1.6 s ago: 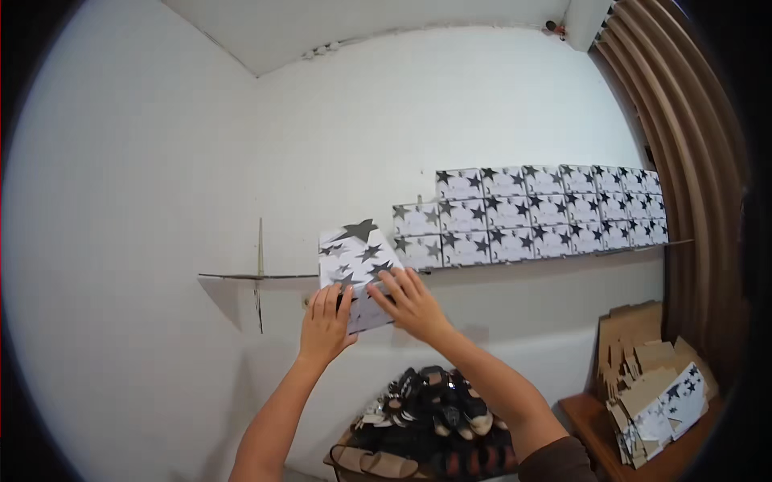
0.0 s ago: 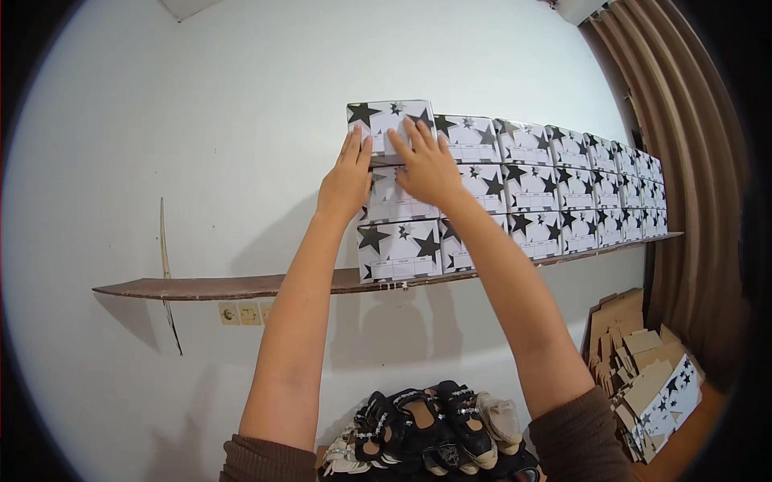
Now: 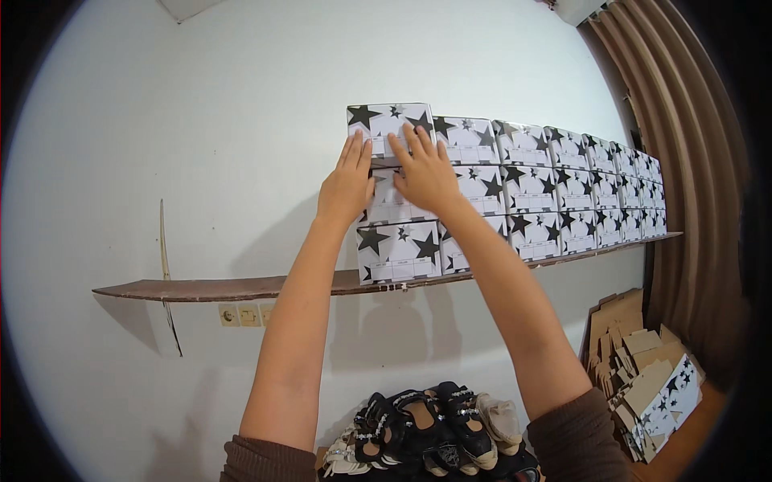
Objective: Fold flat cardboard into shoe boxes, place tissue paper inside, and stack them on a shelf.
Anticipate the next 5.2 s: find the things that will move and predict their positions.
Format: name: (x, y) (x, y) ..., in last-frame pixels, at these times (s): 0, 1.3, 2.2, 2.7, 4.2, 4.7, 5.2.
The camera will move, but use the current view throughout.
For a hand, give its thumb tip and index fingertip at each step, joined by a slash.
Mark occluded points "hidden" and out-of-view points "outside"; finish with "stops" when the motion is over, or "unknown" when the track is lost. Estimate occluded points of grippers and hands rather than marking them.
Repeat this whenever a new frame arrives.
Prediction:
foldable star-patterned cardboard shoe box: (661, 401) (661, 401) (661, 401) (681, 374) hidden hidden hidden
left hand: (372, 178)/(370, 139) (453, 282)/(450, 261) (646, 473)/(648, 469) (652, 436)/(660, 420) unknown
right hand: (399, 176)/(392, 136) (466, 280)/(466, 254) (645, 476)/(648, 470) (656, 450)/(657, 451) unknown

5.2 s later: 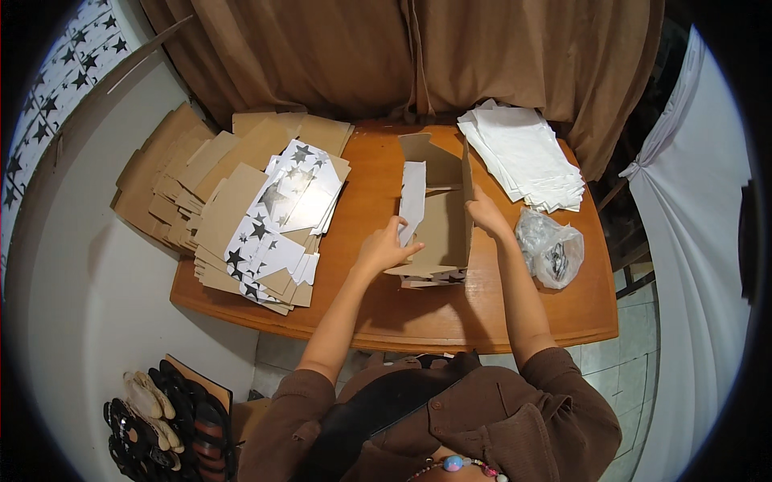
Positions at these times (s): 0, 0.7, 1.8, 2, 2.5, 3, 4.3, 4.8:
foldable star-patterned cardboard shoe box: (434, 217) (432, 227) (427, 217) (425, 220) (422, 230) (421, 232) (419, 231) (427, 231)
left hand: (420, 247)/(401, 225) (405, 249)/(396, 221) (407, 214)/(404, 184) (405, 228)/(402, 197) (401, 238)/(399, 208) (405, 230)/(405, 209) (424, 320)/(439, 285) (437, 280)/(434, 252)
right hand: (470, 204)/(464, 186) (466, 215)/(467, 192) (438, 228)/(450, 202) (435, 232)/(447, 205) (436, 243)/(444, 210) (435, 254)/(440, 220) (437, 243)/(452, 220) (437, 243)/(453, 219)

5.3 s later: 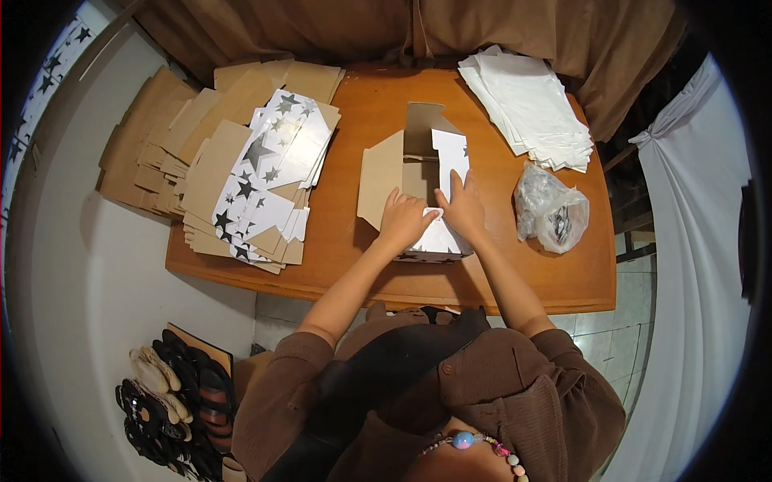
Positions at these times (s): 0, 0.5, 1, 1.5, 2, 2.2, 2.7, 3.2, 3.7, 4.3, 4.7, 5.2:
foldable star-patterned cardboard shoe box: (425, 189) (424, 191) (423, 192) (422, 195) (424, 198) (423, 199) (423, 201) (424, 203) (417, 203) (424, 221) (419, 228) (420, 227)
left hand: (437, 212)/(422, 212) (432, 216)/(419, 214) (429, 215)/(421, 216) (417, 177)/(412, 151) (415, 129)/(430, 109) (410, 153)/(431, 147) (407, 162)/(426, 160) (413, 172)/(416, 169) (391, 163)/(396, 146) (385, 209)/(380, 195) (385, 286)/(396, 241) (372, 272)/(397, 247)
right hand: (438, 193)/(455, 171) (439, 195)/(455, 172) (436, 196)/(454, 174) (430, 202)/(446, 181) (433, 184)/(451, 161) (433, 184)/(451, 161) (435, 181)/(446, 161) (432, 187)/(447, 165) (423, 180)/(418, 157) (445, 241)/(438, 222) (443, 262)/(441, 230) (459, 296)/(443, 252)

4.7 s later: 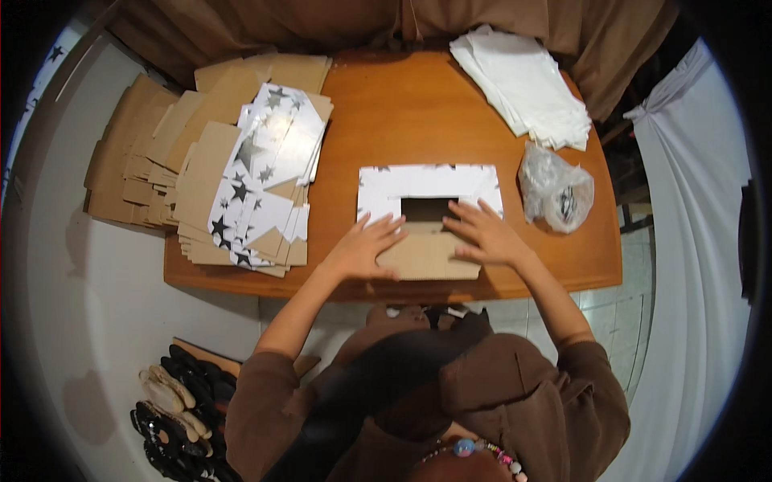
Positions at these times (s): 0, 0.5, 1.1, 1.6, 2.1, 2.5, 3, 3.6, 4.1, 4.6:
foldable star-patterned cardboard shoe box: (428, 217) (428, 215) (430, 209) (429, 209) (428, 212) (427, 202) (429, 207) (434, 134) (423, 167) (422, 155)
left hand: (398, 279)/(404, 232) (382, 265)/(406, 238) (400, 222)/(386, 205) (414, 242)/(406, 213) (414, 251)/(408, 223) (392, 216)/(375, 191) (388, 206)/(367, 190) (371, 166)/(357, 140) (370, 203)/(351, 183) (409, 186)/(370, 152)
right hand: (456, 250)/(450, 218) (474, 283)/(455, 240) (473, 222)/(471, 204) (452, 240)/(455, 210) (452, 249)/(454, 220) (482, 205)/(485, 185) (481, 198)/(492, 184) (497, 166)/(505, 146) (503, 181)/(496, 176) (465, 192)/(474, 180)

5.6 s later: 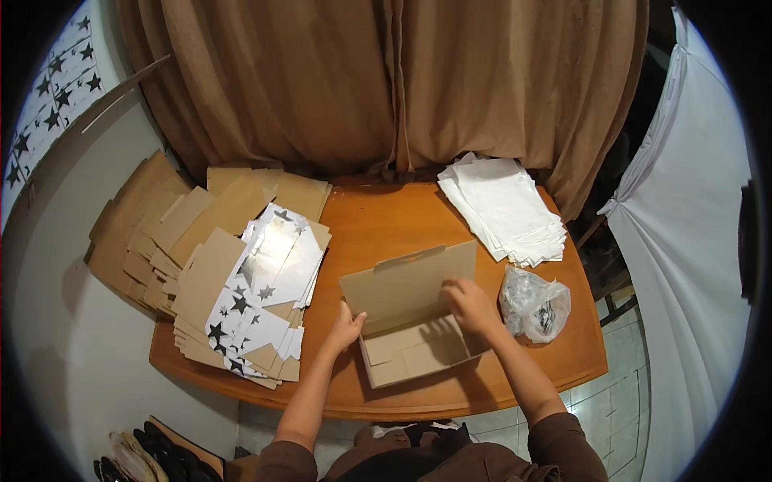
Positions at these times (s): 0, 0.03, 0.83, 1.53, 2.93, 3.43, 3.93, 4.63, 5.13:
white tissue paper sheet: (504, 208) (504, 208) (504, 208) (504, 208) (511, 202) (504, 204) (503, 203) (502, 203) (490, 257)
left hand: (365, 311)/(359, 303) (365, 307)/(356, 295) (364, 311)/(361, 310) (405, 352)/(410, 345) (501, 252)/(494, 243) (493, 260)/(486, 247) (495, 265)/(487, 251) (481, 192)/(486, 203) (454, 232)/(445, 229)
right hand: (456, 301)/(448, 288) (455, 303)/(446, 292) (394, 368)/(375, 357) (452, 344)/(429, 333) (505, 242)/(507, 235) (502, 238)/(503, 235) (495, 237)/(500, 232) (511, 241)/(510, 233) (466, 313)/(465, 310)

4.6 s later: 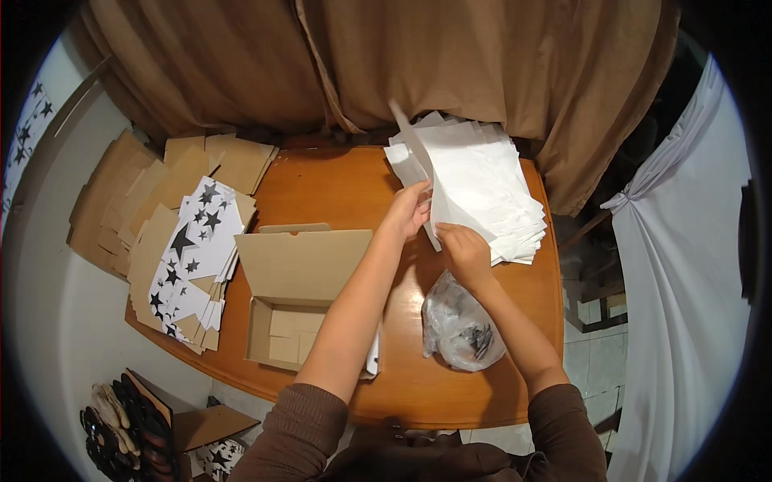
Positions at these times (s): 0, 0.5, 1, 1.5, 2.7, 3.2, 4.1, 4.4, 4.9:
white tissue paper sheet: (439, 187) (362, 271) (296, 301) (295, 310) (325, 323) (331, 330) (337, 329) (329, 331) (313, 339)
left hand: (419, 168)/(434, 181) (346, 225)/(348, 217) (293, 301)/(301, 295) (257, 319)/(259, 314) (331, 344)/(323, 306) (324, 359)/(335, 317) (286, 316)/(304, 297) (300, 332)/(303, 318) (429, 368)/(436, 348)
right hand: (445, 239)/(443, 229) (347, 327)/(344, 324) (304, 380)/(300, 377) (377, 368)/(375, 365) (324, 341)/(324, 306) (345, 356)/(338, 318) (395, 345)/(379, 309) (369, 332)/(362, 323) (431, 365)/(429, 356)

